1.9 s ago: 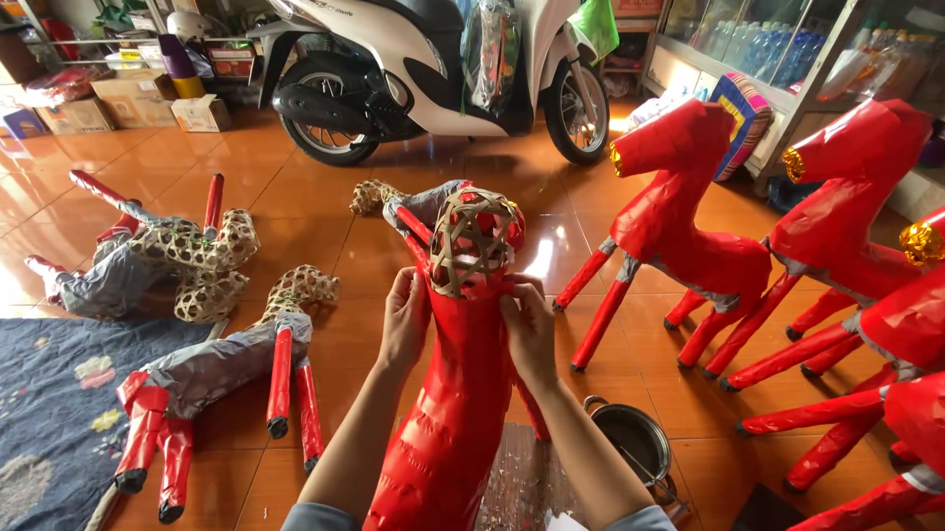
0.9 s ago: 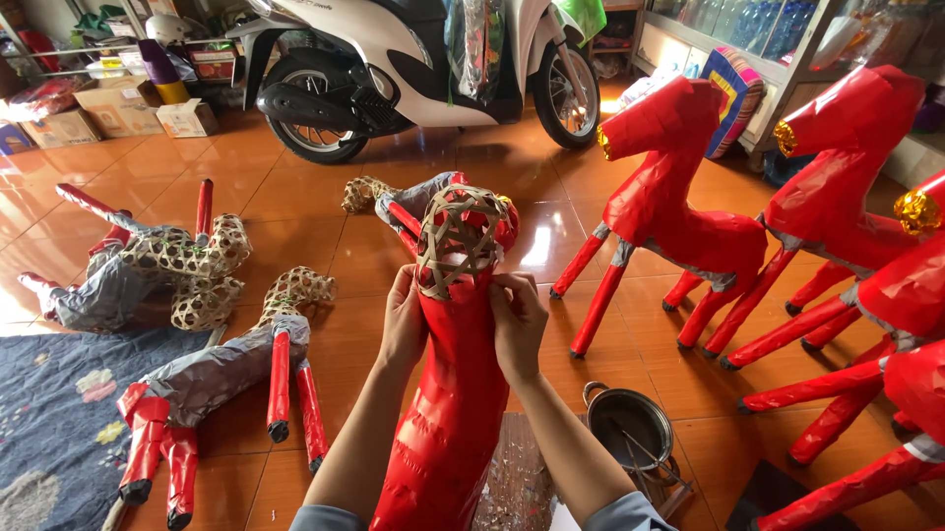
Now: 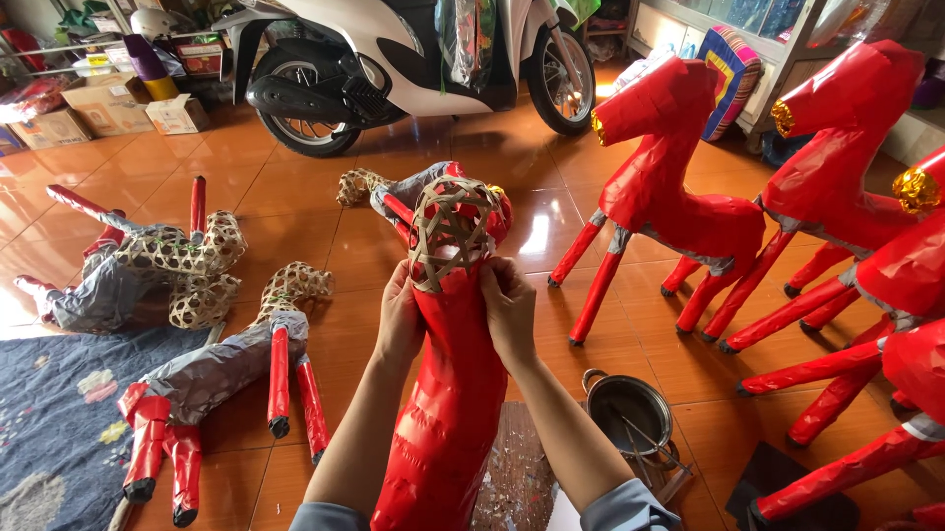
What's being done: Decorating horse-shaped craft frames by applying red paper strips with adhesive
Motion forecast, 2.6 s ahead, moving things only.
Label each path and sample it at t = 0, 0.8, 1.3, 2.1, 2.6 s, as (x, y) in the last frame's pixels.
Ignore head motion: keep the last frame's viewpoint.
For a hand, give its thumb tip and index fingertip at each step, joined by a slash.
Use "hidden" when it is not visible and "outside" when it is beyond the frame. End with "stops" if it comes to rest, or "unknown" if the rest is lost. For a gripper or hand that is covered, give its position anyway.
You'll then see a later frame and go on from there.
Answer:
red paper strip with white back: hidden hidden hidden outside (555, 525)
left hand: (418, 265)/(425, 268) (411, 255)/(416, 242) (400, 277)/(435, 262) (386, 269)/(428, 268) outside
right hand: (483, 265)/(480, 272) (486, 296)/(490, 284) (479, 297)/(478, 261) (510, 302)/(525, 269) outside

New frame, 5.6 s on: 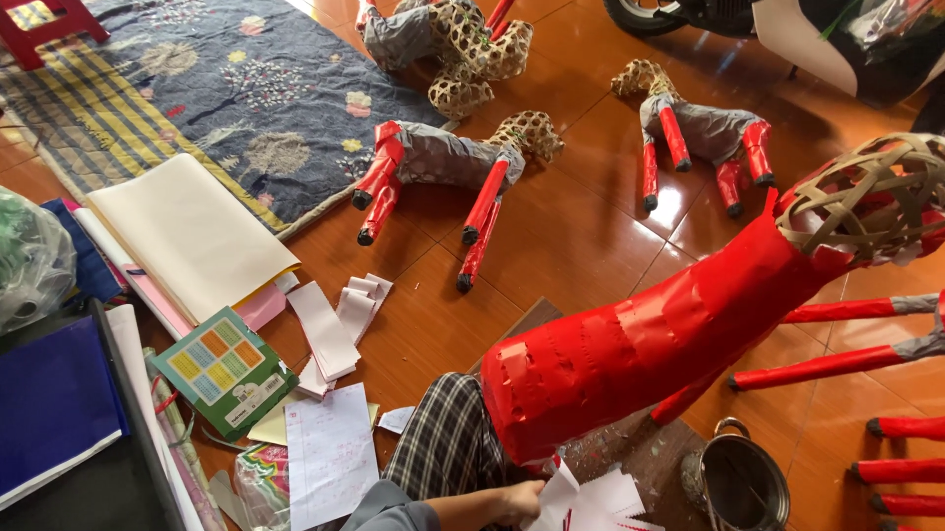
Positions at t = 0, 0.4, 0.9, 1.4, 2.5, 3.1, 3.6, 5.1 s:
red paper strip with white back: (555, 501) (559, 498) (576, 492) (560, 495) (552, 500) (551, 495) (553, 495) (686, 511)
thin glue stick: hidden hidden (651, 523) (591, 491) (584, 485) (586, 476) (604, 513) hidden
left hand: (534, 516)/(558, 500) (557, 507)/(572, 486) (561, 520)/(567, 501) (543, 510)/(543, 498) (530, 511)/(519, 505) (530, 508)/(521, 502) (535, 507)/(527, 500) (634, 475)/(643, 474)

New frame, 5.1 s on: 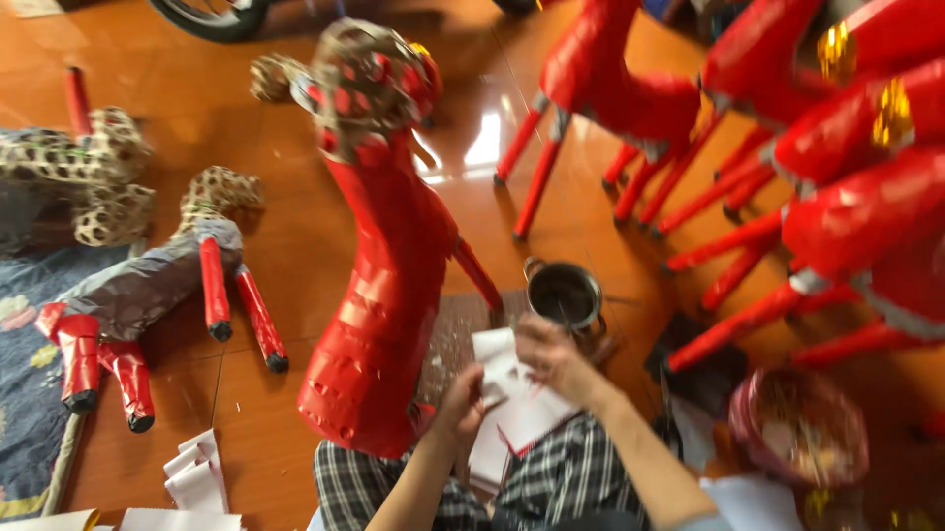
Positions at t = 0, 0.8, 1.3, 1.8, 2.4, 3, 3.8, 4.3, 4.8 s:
red paper horse with woven bamboo head: (391, 251) (391, 251) (393, 260) (401, 252) (396, 249) (395, 253) (404, 283) stops
red paper strip with white back: (499, 364) (377, 242) (376, 152) (381, 157) (379, 155) (377, 148) hidden hidden hidden
red paper strip with white back: hidden (487, 437) (487, 437) (487, 437) (487, 437) (487, 437) (507, 412) (511, 422) (514, 417)
stack of red-and-white paper strips: (534, 416) (534, 416) (534, 416) (534, 416) (534, 416) (534, 416) (534, 416) (534, 416) (585, 387)
left hand: (486, 366)/(492, 359) (323, 254)/(317, 247) (326, 141)/(335, 144) (348, 140)/(347, 144) (357, 140)/(348, 136) (322, 152)/(364, 146) (490, 464)/(497, 460) (486, 475)/(483, 465) (488, 476)/(480, 468)
right hand: (523, 366)/(513, 347) (436, 261)/(435, 252) (405, 158)/(406, 151) (413, 154)/(415, 156) (408, 152)/(413, 150) (405, 193)/(416, 151) (502, 457)/(509, 449) (523, 445)/(524, 430) (564, 422)/(555, 412)

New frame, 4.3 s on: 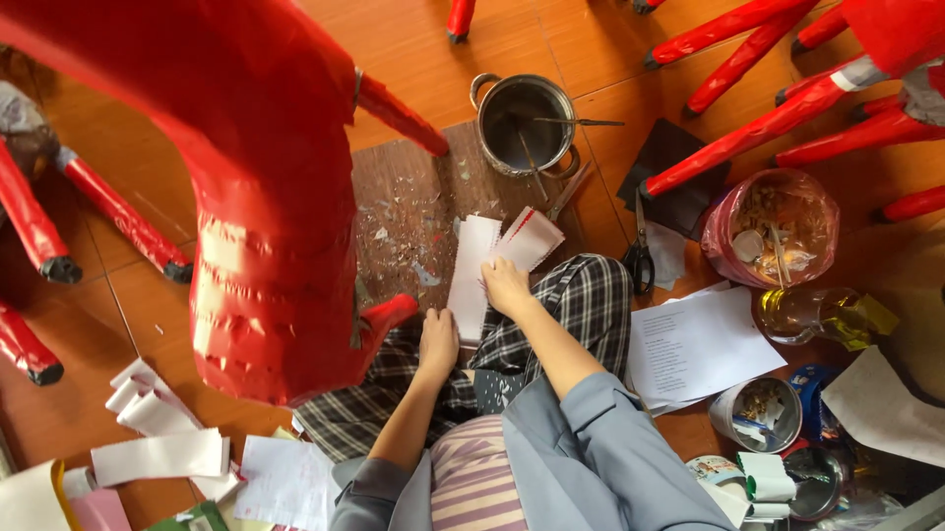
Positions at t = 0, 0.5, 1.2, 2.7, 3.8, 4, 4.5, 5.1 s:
red paper strip with white back: (472, 277) (475, 272) (475, 272) (444, 273) stops
thin glue stick: (532, 165) (532, 165) (530, 143) (454, 260) (489, 318) (446, 261) (434, 248) (458, 243)
stack of red-and-white paper strips: (529, 240) (551, 222) (547, 231) stops
left hand: (453, 328)/(449, 319) (456, 329)/(446, 323) (444, 311)/(442, 307) (448, 299)/(448, 293) (445, 307)/(443, 309) (445, 308)/(442, 308) (443, 309)/(439, 309) (447, 334)/(428, 302)
right hand: (488, 291)/(487, 276) (529, 260)/(518, 250) (530, 171)/(535, 149) (492, 277)/(479, 261) (525, 355)/(511, 334) (474, 296)/(469, 279) (460, 281)/(448, 263) (485, 280)/(467, 265)

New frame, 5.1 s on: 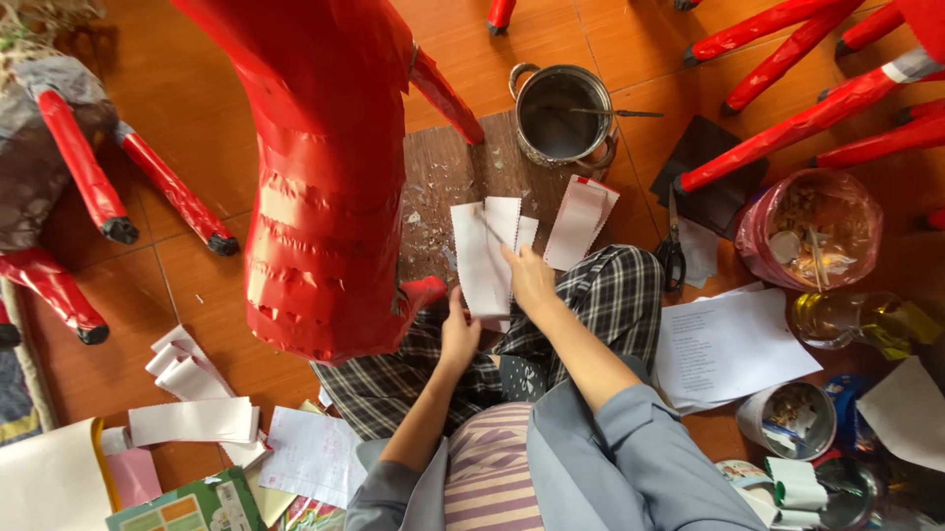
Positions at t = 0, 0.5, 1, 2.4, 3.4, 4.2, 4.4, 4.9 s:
red paper horse with woven bamboo head: (328, 140) (328, 140) (328, 140) (311, 124) (317, 114) (312, 121) (318, 114) (310, 116)
red paper strip with white back: (477, 260) (474, 260) (512, 216) outside outside outside outside outside
thin glue stick: (492, 230) (515, 249) hidden hidden hidden hidden hidden hidden
left hand: (475, 320)/(458, 289) (476, 314)/(476, 307) (488, 225)/(493, 219) outside outside outside outside outside
right hand: (516, 267)/(499, 253) (538, 246)/(523, 220) (502, 237)/(497, 214) outside outside outside outside outside

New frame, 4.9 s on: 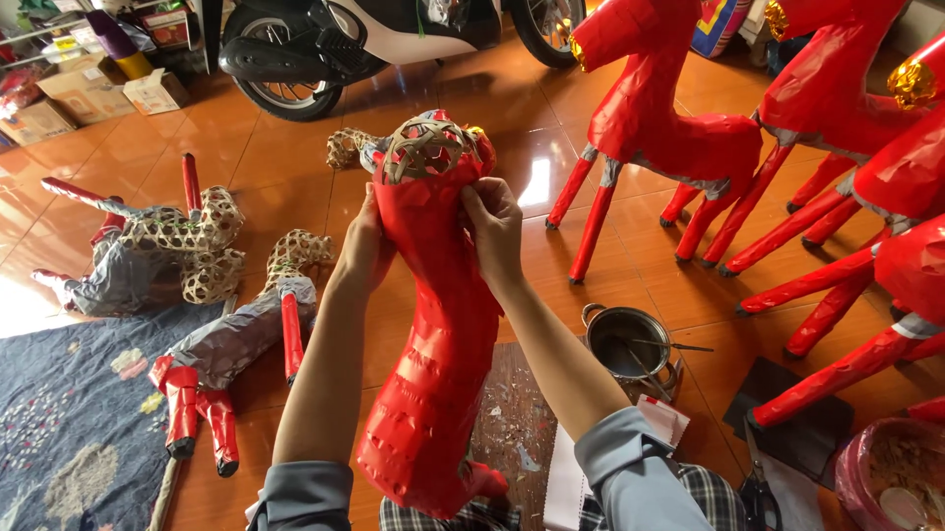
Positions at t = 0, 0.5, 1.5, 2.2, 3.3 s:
right hand: (465, 189)/(472, 190) (480, 168)/(477, 193) (470, 208)/(481, 195) (464, 200)/(468, 199) (464, 220)/(475, 176)

